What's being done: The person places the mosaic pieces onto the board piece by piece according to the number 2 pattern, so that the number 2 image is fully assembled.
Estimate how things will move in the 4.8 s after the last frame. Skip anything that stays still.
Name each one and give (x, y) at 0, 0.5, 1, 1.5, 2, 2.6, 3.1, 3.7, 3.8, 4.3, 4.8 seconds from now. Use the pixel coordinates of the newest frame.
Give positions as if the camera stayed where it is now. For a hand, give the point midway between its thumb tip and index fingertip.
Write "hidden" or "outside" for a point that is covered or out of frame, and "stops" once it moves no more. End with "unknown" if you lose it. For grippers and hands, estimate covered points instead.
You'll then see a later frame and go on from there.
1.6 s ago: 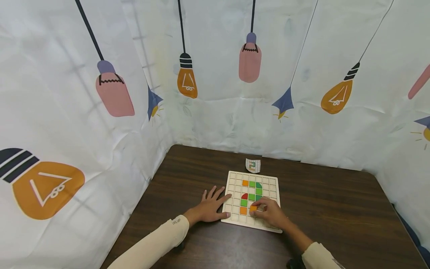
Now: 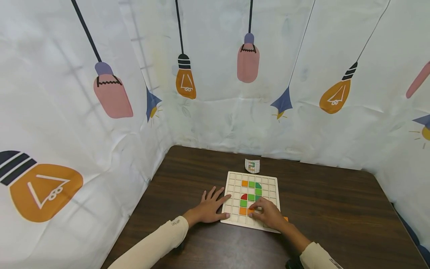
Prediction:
right hand: (243, 215) (242, 215) (245, 213) (260, 213) (274, 218) (278, 222) stops

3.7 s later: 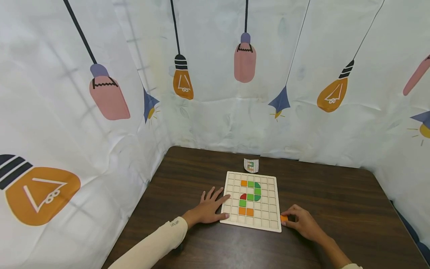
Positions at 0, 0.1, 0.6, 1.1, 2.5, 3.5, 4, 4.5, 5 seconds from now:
orange square mosaic tile: (284, 219) (284, 218) (285, 217) (284, 217) (261, 210) (258, 212) (258, 212) (257, 213) hidden
right hand: (276, 222) (276, 222) (276, 220) (276, 220) (251, 214) stops

